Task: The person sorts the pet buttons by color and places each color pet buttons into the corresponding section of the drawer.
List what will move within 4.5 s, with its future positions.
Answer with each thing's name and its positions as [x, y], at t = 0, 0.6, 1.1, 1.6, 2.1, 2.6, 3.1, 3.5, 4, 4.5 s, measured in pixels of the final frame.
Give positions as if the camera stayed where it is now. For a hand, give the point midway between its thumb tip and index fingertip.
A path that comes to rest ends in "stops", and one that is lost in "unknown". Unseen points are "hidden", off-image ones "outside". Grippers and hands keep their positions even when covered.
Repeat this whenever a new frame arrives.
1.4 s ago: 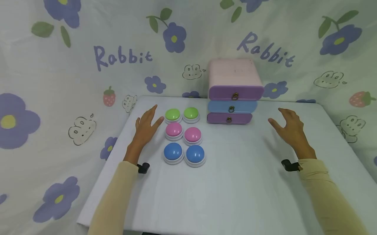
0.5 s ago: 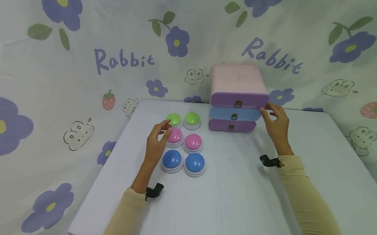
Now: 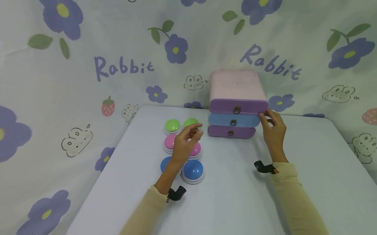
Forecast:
purple drawer with ring pull: [238, 106] [238, 106] [238, 106] [239, 106] [238, 106] [239, 108] [238, 111] [238, 113] [239, 117] [239, 121]
left hand: [195, 129] [221, 122] [230, 115] [232, 113] [231, 114] [230, 117] [230, 119] [230, 120] [229, 126] [230, 130]

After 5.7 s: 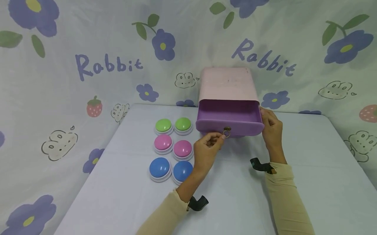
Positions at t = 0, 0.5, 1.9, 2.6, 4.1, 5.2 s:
blue pet button: [160, 168] [160, 168] [160, 168] [156, 167] [165, 133] [199, 106]
left hand: [218, 138] [219, 137] [150, 168] [148, 171] [153, 135] [187, 107]
right hand: [255, 109] [255, 99] stops

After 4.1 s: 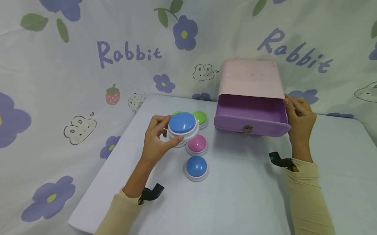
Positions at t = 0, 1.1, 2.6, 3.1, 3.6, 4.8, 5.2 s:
blue pet button: [183, 125] [220, 100] [235, 109] [237, 112] stops
left hand: [171, 127] [208, 100] [224, 101] [208, 110] [192, 137] [190, 166] [190, 168]

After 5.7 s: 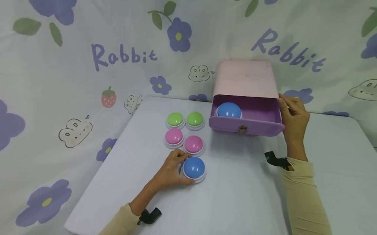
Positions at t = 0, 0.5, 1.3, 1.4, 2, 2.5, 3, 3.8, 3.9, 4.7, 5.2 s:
blue pet button: [194, 169] [190, 151] [196, 116] [200, 114] [222, 100] [242, 96] [261, 95] [265, 110] stops
left hand: [187, 170] [181, 151] [187, 117] [190, 114] [211, 98] [232, 96] [251, 97] [257, 101] [253, 102] [231, 137] [231, 136]

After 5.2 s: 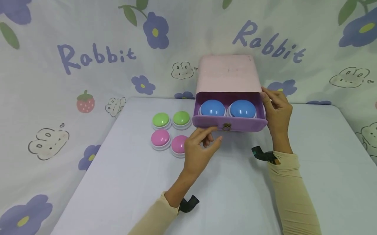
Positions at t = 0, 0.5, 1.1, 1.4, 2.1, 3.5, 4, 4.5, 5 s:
purple drawer with ring pull: [229, 123] [229, 123] [229, 117] [229, 111] [229, 103] [226, 97] stops
left hand: [214, 135] [221, 131] [220, 123] [221, 117] [221, 110] [213, 113] [216, 118] stops
right hand: [258, 90] [258, 90] [258, 91] [258, 91] [259, 92] [254, 94] [254, 93] [254, 94] [252, 96]

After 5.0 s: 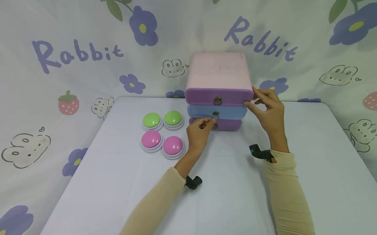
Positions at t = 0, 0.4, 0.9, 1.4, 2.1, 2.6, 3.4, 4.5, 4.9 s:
light blue drawer with ring pull: [217, 112] [217, 112] [217, 112] [216, 120] [214, 129] [214, 133] [214, 136] [214, 141] [214, 141]
left hand: [208, 120] [208, 120] [208, 120] [207, 128] [205, 139] [204, 143] [205, 145] [188, 153] [163, 146]

